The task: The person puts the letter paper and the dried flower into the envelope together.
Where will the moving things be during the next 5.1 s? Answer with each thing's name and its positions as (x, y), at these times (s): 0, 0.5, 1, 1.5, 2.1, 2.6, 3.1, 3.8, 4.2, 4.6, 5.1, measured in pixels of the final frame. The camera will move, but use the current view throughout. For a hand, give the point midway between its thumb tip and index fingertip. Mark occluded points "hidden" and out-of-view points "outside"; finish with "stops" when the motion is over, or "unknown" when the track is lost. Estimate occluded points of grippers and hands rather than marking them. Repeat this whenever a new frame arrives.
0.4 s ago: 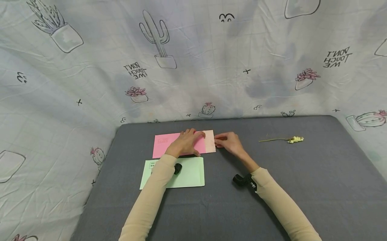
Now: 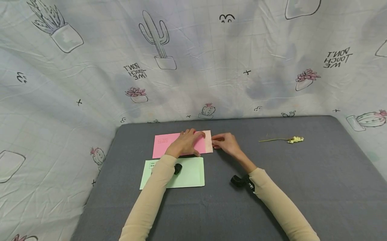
yellow dried flower with thin stem: (288, 140) (288, 140) (288, 140) (288, 140) (288, 140) (288, 140) (288, 139) (288, 142) (281, 138) (271, 136) (259, 135)
right hand: (210, 141) (206, 142) (204, 143) (202, 143) (215, 138) (269, 128) (294, 139) (296, 143) (291, 141) (280, 139) (268, 137)

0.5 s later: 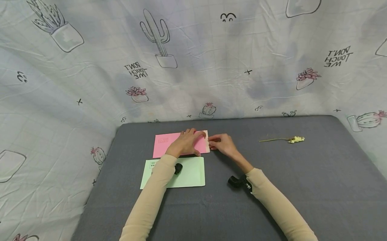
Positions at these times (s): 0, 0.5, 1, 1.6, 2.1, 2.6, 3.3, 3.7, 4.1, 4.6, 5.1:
yellow dried flower with thin stem: (288, 140) (288, 140) (288, 140) (288, 140) (288, 140) (290, 138) (289, 141) (283, 137) (273, 134) (261, 134) (250, 134)
right hand: (207, 142) (204, 142) (203, 142) (215, 137) (269, 127) (294, 138) (297, 142) (291, 140) (281, 138) (269, 137) (258, 136)

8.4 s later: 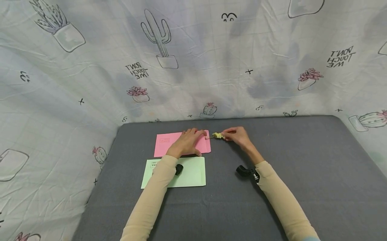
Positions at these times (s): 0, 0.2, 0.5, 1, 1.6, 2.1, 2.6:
yellow dried flower with thin stem: (215, 135) (214, 136) (212, 137) (212, 142) (208, 140) (208, 140) (207, 144)
right hand: (221, 133) (220, 134) (218, 135) (215, 140) (211, 138) (208, 138) (207, 141)

